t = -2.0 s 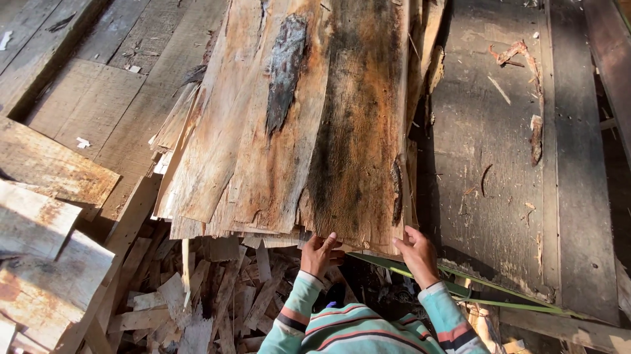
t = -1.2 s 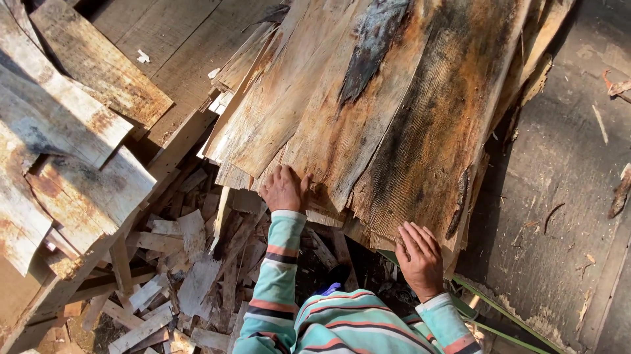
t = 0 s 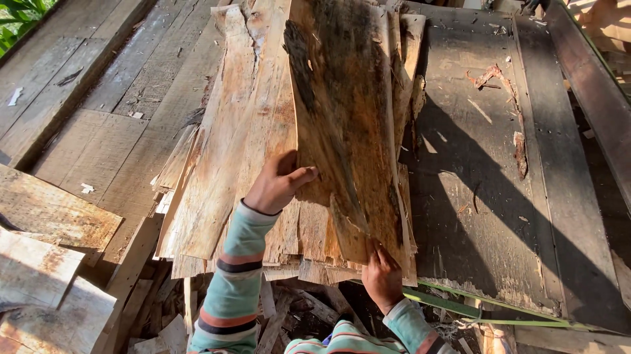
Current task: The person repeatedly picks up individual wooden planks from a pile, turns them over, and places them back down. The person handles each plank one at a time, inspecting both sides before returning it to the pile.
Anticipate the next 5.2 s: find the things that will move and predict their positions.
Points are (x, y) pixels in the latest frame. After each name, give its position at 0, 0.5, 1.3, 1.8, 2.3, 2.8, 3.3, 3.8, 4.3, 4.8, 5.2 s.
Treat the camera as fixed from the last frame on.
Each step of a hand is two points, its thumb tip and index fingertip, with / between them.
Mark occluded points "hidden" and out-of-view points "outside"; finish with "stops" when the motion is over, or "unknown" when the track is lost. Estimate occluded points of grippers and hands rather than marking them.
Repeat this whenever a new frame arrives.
wide stained wood veneer sheet: (345, 128) (408, 120) (462, 140) (465, 151) (446, 153) stops
narrow orange wood veneer strip: hidden (358, 136) (358, 136) (368, 141) (371, 143) (386, 123) (432, 140) (414, 152) (453, 164) (522, 178) (559, 202)
left hand: (313, 171)/(308, 159) (522, 163)/(480, 158) (371, 231)/(348, 200) (365, 224)/(332, 197) (360, 212)/(354, 202) (397, 208)/(399, 200) (382, 245)/(377, 213) (383, 223)/(373, 200) (382, 223)/(372, 202) (380, 221)/(369, 198) (463, 277)/(454, 241)
right hand: (367, 261)/(370, 237) (414, 245)/(406, 252) (460, 272)/(454, 271) (459, 275)/(459, 272) (447, 277)/(459, 276) (396, 196)/(401, 197) (470, 205)/(467, 193) (442, 220)/(454, 208) (467, 256)/(468, 243) (571, 287)/(576, 285) (624, 328)/outside

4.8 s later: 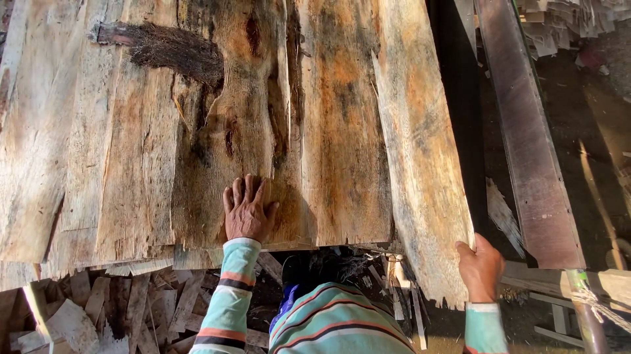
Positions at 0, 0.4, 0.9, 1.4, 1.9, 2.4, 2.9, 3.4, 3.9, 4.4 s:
wide stained wood veneer sheet: (340, 123) (340, 123) (340, 123) (366, 126) (379, 130) (334, 153) (415, 125) (522, 167) stops
narrow orange wood veneer strip: (422, 138) (450, 164) (518, 184) (504, 193) (502, 223) (521, 216) (460, 150) (447, 170) (470, 168) (447, 157)
left hand: (277, 203)/(262, 178) (364, 249)/(356, 213) (453, 237)/(446, 203) (443, 220)/(441, 209) (398, 162)/(393, 153) (246, 191)/(250, 178) (359, 216)/(363, 215) (432, 240)/(430, 225) (443, 237)/(427, 217) (409, 245)/(397, 236)
right hand: (457, 244)/(461, 241) (492, 280)/(502, 268) (536, 323)/(545, 308) (531, 321)/(532, 302) (522, 312)/(529, 295) (548, 303)/(559, 283) (511, 288)/(532, 284) (463, 277)/(470, 265) (484, 300)/(488, 285) (544, 303)/(519, 292)

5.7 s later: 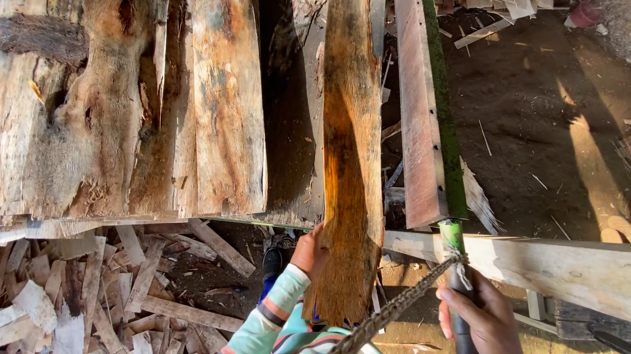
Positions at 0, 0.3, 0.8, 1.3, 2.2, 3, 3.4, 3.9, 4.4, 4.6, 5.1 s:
narrow orange wood veneer strip: (352, 148) (355, 139) (305, 147) (351, 141) (371, 115) (379, 89) (374, 95) (376, 96) (362, 93) (357, 101) (362, 115)
long cutter blade with green lever handle: (426, 118) (417, 119) (442, 118) (437, 116) (419, 123) (424, 125) (429, 125) (443, 123) (424, 134) (437, 137) (461, 130)
left hand: (324, 249)/(321, 221) (325, 236)/(322, 208) (231, 297)/(236, 259) (317, 250)/(314, 221) (355, 205)/(344, 182) (364, 160)/(358, 140) (359, 155)/(354, 142) (359, 151)/(348, 140) (346, 162)/(338, 145) (335, 178)/(328, 161) (339, 197)/(343, 198)
right hand: (445, 292)/(446, 280) (426, 284)/(428, 277) (466, 287)/(455, 273) (441, 283)/(436, 279) (423, 280)/(428, 274) (418, 281)/(429, 272) (427, 279)/(438, 270) (437, 284)/(444, 279) (405, 283)/(419, 277) (406, 283)/(421, 281) (379, 269)/(380, 271)

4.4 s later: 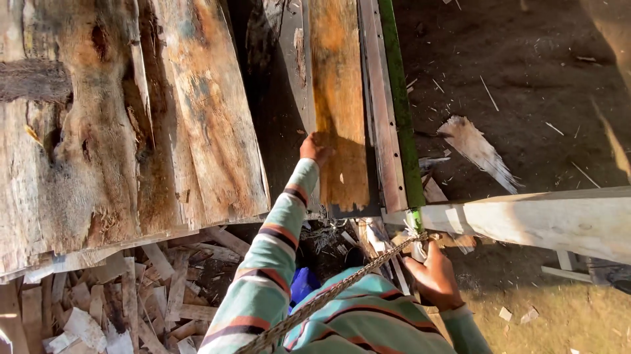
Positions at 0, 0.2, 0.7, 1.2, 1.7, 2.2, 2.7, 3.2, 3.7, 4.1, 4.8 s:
narrow orange wood veneer strip: (337, 79) (333, 88) (337, 102) (341, 122) (304, 110) (192, 116) (187, 161) (198, 159) (188, 175) (229, 208) (74, 263)
long cutter blade with green lever handle: (387, 113) (395, 117) (403, 108) (403, 108) (403, 108) (414, 130) (394, 129) (409, 121) (413, 117) (422, 65) (422, 65)
left hand: (335, 150)/(324, 135) (325, 168)/(317, 153) (330, 187)/(335, 187) (324, 111)/(333, 123) (279, 79)/(281, 82) (173, 122)/(153, 106) (176, 164)/(167, 162) (185, 168)/(177, 169) (193, 183)/(199, 182) (219, 220)/(224, 213) (131, 282)/(118, 269)
right hand: (407, 259)/(421, 250) (407, 259)/(422, 255) (381, 249)/(383, 251) (371, 298)/(377, 283) (388, 262)/(392, 256) (456, 238)/(434, 232) (413, 257)/(430, 244) (430, 261)/(445, 252) (431, 259)/(444, 256) (437, 243)/(445, 234) unknown

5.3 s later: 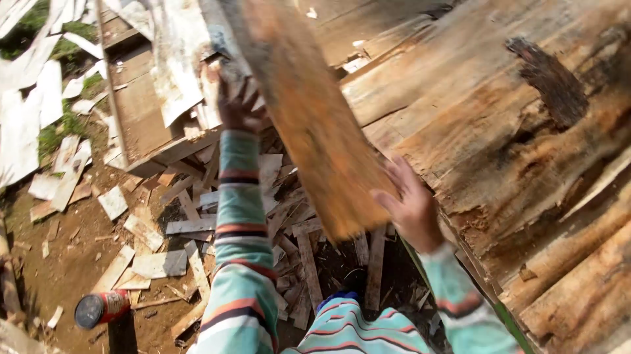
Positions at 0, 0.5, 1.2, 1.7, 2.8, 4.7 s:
left hand: (225, 84)/(238, 81) (376, 271)/(376, 266) (591, 261)/(596, 230) (621, 247)/(624, 213) (607, 236)/(609, 209) (623, 241)/(628, 210)
right hand: (381, 202)/(395, 174) (453, 281)/(472, 266) outside outside outside outside

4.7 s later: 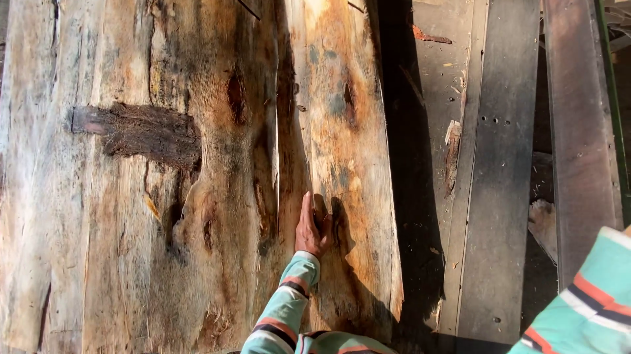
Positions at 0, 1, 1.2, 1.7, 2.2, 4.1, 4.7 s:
wide stained wood veneer sheet: (335, 148) (275, 224) (273, 235) (272, 279) (333, 291) outside outside
left hand: (328, 216)/(306, 192) (342, 327)/(344, 324) outside (302, 333)/(305, 338) (307, 337)/(310, 342) outside outside
right hand: (585, 163)/(602, 146) (443, 311)/(450, 295) (460, 320)/(462, 303) (476, 326)/(472, 303) (486, 342)/(481, 320) outside outside

